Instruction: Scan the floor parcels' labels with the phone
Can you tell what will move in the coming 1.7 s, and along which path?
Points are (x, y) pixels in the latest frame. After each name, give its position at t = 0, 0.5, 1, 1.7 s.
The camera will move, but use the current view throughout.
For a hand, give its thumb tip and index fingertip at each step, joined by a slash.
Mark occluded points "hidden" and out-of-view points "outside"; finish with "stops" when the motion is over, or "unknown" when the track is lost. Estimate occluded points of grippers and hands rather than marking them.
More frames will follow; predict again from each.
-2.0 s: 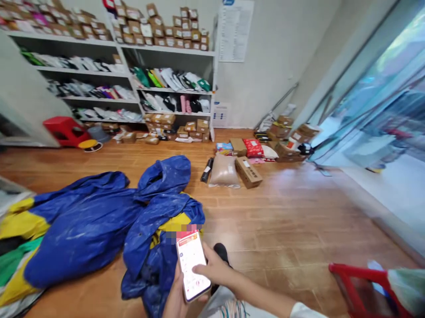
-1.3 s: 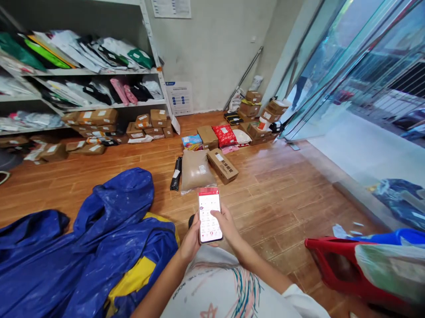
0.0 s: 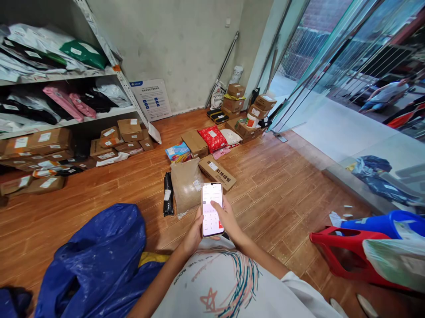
smartphone: (212, 209) (215, 208) (217, 210) (223, 208)
left hand: (205, 213)/(207, 201) (209, 212)/(209, 198) (211, 215)/(210, 199) (217, 216)/(213, 197)
right hand: (212, 202)/(212, 197) (216, 204)/(215, 198) (224, 212)/(217, 203) (231, 213)/(223, 202)

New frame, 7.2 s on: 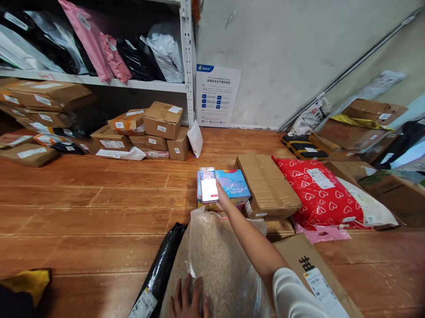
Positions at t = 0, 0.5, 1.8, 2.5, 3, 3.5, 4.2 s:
smartphone: (209, 185) hidden (257, 239) (264, 255) outside outside outside
left hand: (199, 297)/(198, 279) (200, 297)/(199, 279) (205, 299)/(203, 281) (207, 299)/(203, 282) unknown

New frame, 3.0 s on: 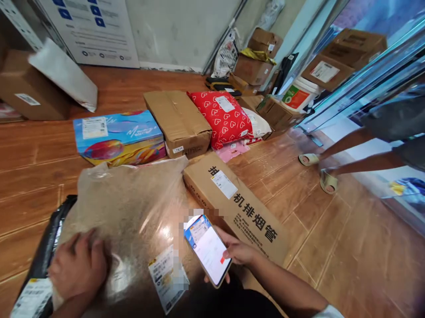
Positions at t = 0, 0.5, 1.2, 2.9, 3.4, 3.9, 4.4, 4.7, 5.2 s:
smartphone: (208, 250) (241, 213) (243, 208) (207, 253) outside outside outside outside outside
right hand: (225, 259)/(202, 231) (251, 211)/(241, 201) (252, 205)/(239, 198) (221, 272)/(202, 237) outside/(189, 287) outside outside outside outside

